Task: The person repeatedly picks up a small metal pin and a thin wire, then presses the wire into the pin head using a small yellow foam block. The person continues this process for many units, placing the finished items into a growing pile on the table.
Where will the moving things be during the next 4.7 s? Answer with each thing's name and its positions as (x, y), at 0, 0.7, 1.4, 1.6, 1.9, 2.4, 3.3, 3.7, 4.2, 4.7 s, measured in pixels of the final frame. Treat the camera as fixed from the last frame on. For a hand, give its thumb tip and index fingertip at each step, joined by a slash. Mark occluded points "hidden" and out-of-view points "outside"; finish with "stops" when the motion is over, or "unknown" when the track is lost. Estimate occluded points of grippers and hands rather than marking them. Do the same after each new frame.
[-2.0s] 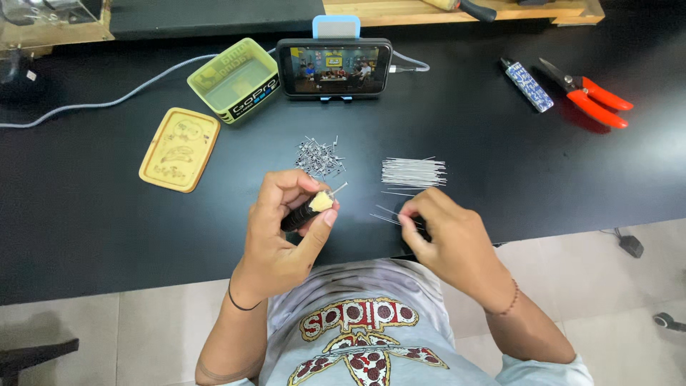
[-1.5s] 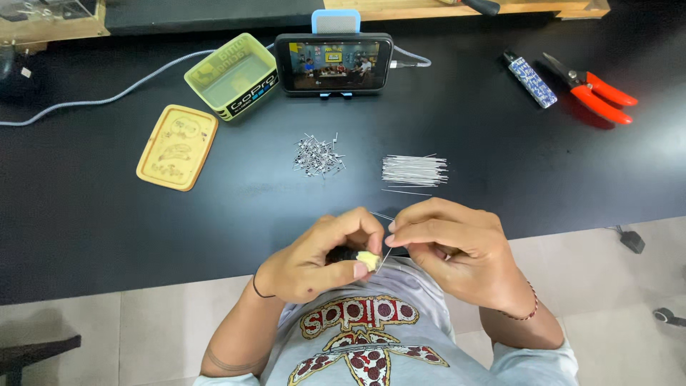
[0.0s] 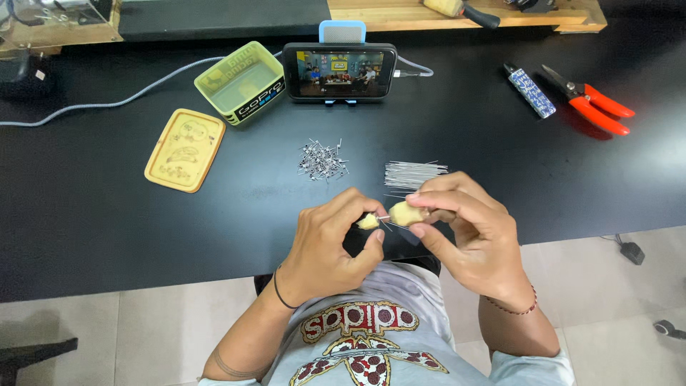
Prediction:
black-handled mandrel tool with yellow tip: (362, 225) (379, 229) (373, 220) (380, 223) (372, 217) (377, 220) (312, 185) (347, 245) (363, 260) (357, 230)
winding tool with rounded yellow head: (407, 213) (405, 224) (400, 216) (405, 219) (399, 212) (403, 215) (435, 231) (453, 239) (440, 255) (436, 246)
thin silver wire: hidden hidden hidden hidden hidden hidden (391, 218) (393, 229) (385, 259) (375, 228)
left hand: (383, 233)/(383, 218) (376, 237)/(399, 215) (376, 224)/(387, 213) (381, 227)/(396, 211) (376, 223)/(383, 208) (374, 217)/(373, 216) (342, 196)/(307, 169) (360, 257)/(366, 233) (375, 266)/(384, 257) (370, 232)/(380, 220)
right hand: (409, 228)/(410, 201) (410, 195)/(421, 238) (401, 228)/(403, 210) (411, 194)/(412, 231) (405, 221)/(410, 205) (406, 193)/(405, 228) (408, 226)/(414, 229) (414, 230)/(402, 230) (407, 240)/(394, 250) (391, 246)/(380, 236)

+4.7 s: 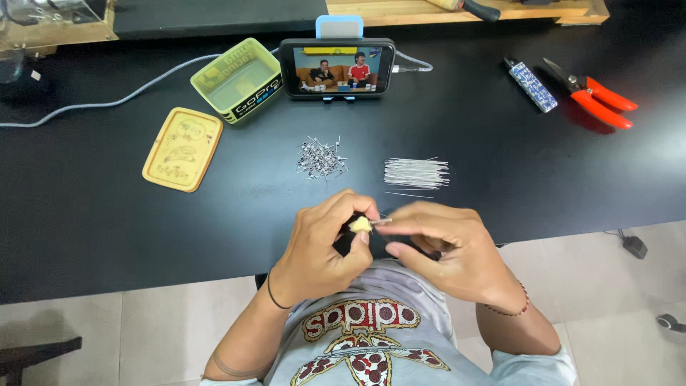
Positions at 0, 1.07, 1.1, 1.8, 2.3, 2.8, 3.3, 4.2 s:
black-handled mandrel tool with yellow tip: (355, 227) (375, 227) (377, 227) (375, 219) (371, 214) (370, 214) (312, 169) (363, 257)
winding tool with rounded yellow head: (434, 242) (403, 221) (404, 221) (396, 212) (396, 208) (400, 205) (414, 218) (447, 246)
thin silver wire: (373, 225) (386, 203) (388, 205) (382, 223) (379, 217) (382, 207) hidden hidden
thin silver wire: hidden hidden hidden hidden hidden hidden (389, 219) (384, 257)
left hand: (368, 229)/(378, 217) (380, 236)/(386, 212) (380, 236)/(389, 211) (374, 225)/(391, 208) (369, 219)/(387, 203) (371, 223)/(373, 206) (301, 172)/(299, 170) (372, 262)/(375, 254)
right hand: (389, 243)/(377, 233) (410, 206)/(419, 231) (413, 201)/(422, 236) (401, 206)/(399, 193) (402, 219)/(404, 203) (403, 206)/(401, 196) (391, 257)/(402, 225) (404, 232)/(392, 244)

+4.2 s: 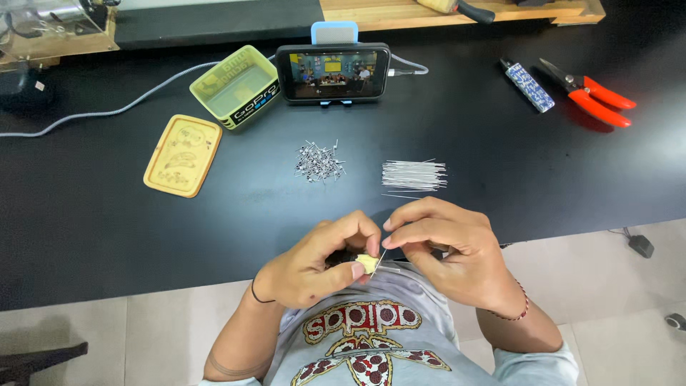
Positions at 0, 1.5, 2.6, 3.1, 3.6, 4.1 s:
black-handled mandrel tool with yellow tip: (358, 261) (360, 224) (368, 218) (366, 219) (360, 216) (307, 171)
winding tool with rounded yellow head: (442, 249) (392, 216) (393, 212) (393, 210) (396, 206) hidden
thin silver wire: (379, 261) (381, 227) (378, 226) (376, 220) (374, 210) hidden
left hand: (366, 265)/(370, 258) (377, 231)/(378, 218) (368, 226)/(380, 212) (368, 223)/(378, 212) (363, 229)/(362, 204) (301, 188)/(302, 168)
right hand: (400, 235)/(387, 247) (399, 222)/(396, 208) (398, 226)/(396, 207) (400, 220)/(400, 204) (399, 209)/(395, 193) (406, 224)/(408, 208)

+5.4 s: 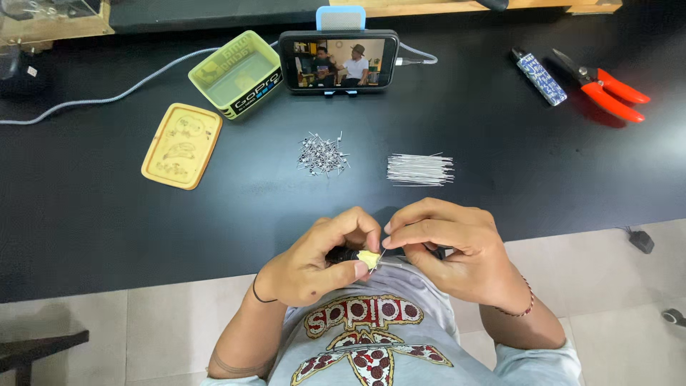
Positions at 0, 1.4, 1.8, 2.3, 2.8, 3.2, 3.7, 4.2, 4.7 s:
black-handled mandrel tool with yellow tip: (358, 256) (354, 232) (359, 241) (354, 238) (350, 229) (355, 228) (352, 227) (307, 179) (320, 230)
winding tool with rounded yellow head: (437, 251) (389, 220) (393, 232) (382, 230) (378, 221) (383, 219) (395, 212) (412, 232) (429, 252)
thin silver wire: (379, 258) (368, 230) (374, 255) (366, 251) (362, 237) (366, 230) (363, 218) hidden hidden
thin silver wire: hidden hidden hidden hidden hidden hidden hidden (408, 192) (393, 242)
left hand: (370, 264)/(376, 253) (371, 242)/(371, 225) (372, 248)/(372, 231) (355, 243)/(369, 224) (356, 233)/(362, 214) (357, 231)/(363, 220) (356, 245)/(350, 221) (340, 198)/(302, 170) (340, 236)/(333, 211)
right hand: (402, 235)/(386, 246) (392, 233)/(401, 201) (394, 236)/(397, 222) (385, 239)/(387, 222) (384, 222)/(387, 213) (385, 227)/(390, 214) (400, 217)/(398, 200) (412, 217)/(415, 200) (402, 250)/(402, 250)

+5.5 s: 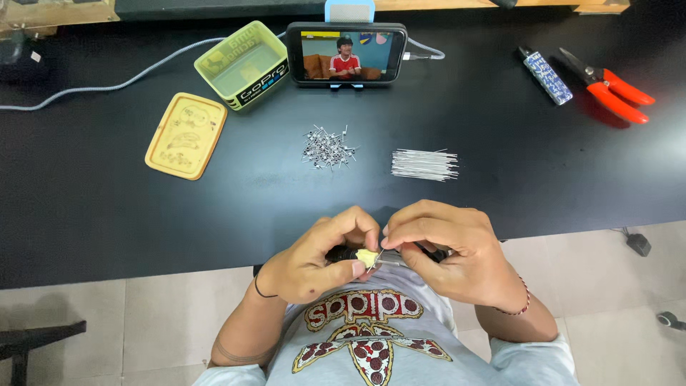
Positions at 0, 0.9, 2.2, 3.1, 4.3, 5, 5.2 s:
black-handled mandrel tool with yellow tip: (357, 255) (351, 225) (363, 218) (358, 206) (311, 186) (361, 241) (363, 249)
winding tool with rounded yellow head: (433, 253) (406, 213) (391, 211) (388, 198) (461, 182) (454, 208) (452, 217)
thin silver wire: (378, 255) (376, 223) (375, 199) (371, 206) hidden hidden hidden
thin silver wire: hidden hidden hidden hidden (418, 168) (392, 232) (385, 252)
left hand: (369, 264)/(375, 250) (364, 230)/(371, 216) (366, 226)/(372, 206) (361, 213)/(366, 196) (329, 188)/(314, 174) (371, 250)/(380, 234) (376, 256)/(382, 244)
right hand: (398, 237)/(387, 248) (401, 229)/(411, 203) (393, 203)/(400, 217) (397, 200)/(396, 189) (434, 169)/(431, 166) (414, 215)/(396, 223) (408, 220)/(391, 238)

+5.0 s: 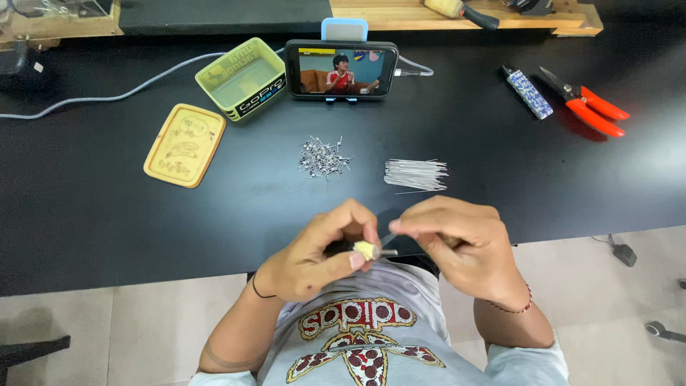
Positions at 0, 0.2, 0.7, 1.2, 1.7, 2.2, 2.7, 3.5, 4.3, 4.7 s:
black-handled mandrel tool with yellow tip: (357, 249) (359, 257) (354, 234) (352, 227) (358, 225) (370, 221) (365, 216) (368, 214) (307, 175) (317, 196)
winding tool with rounded yellow head: (446, 217) (443, 226) (437, 251) (409, 215) (391, 219) (397, 214) (390, 210) (394, 208) hidden hidden
thin silver wire: (387, 240) (380, 259) (373, 236) (377, 230) (380, 230) (379, 230) (373, 222) (377, 207) hidden hidden
left hand: (367, 258)/(376, 243) (371, 263)/(377, 252) (367, 239)/(373, 226) (368, 235)/(373, 219) (373, 233)/(376, 219) (365, 226)/(384, 207) (363, 222)/(379, 205) (368, 212)/(360, 216) (333, 201)/(302, 163) (348, 219)/(321, 186)
right hand: (408, 224)/(391, 232) (402, 228)/(386, 246) (394, 241)/(382, 245) (399, 231)/(410, 208) (394, 230)/(393, 210) (398, 219)/(404, 202) (391, 221)/(396, 203) (402, 184)/(399, 220) (423, 193)/(423, 194) (425, 199)/(423, 198)

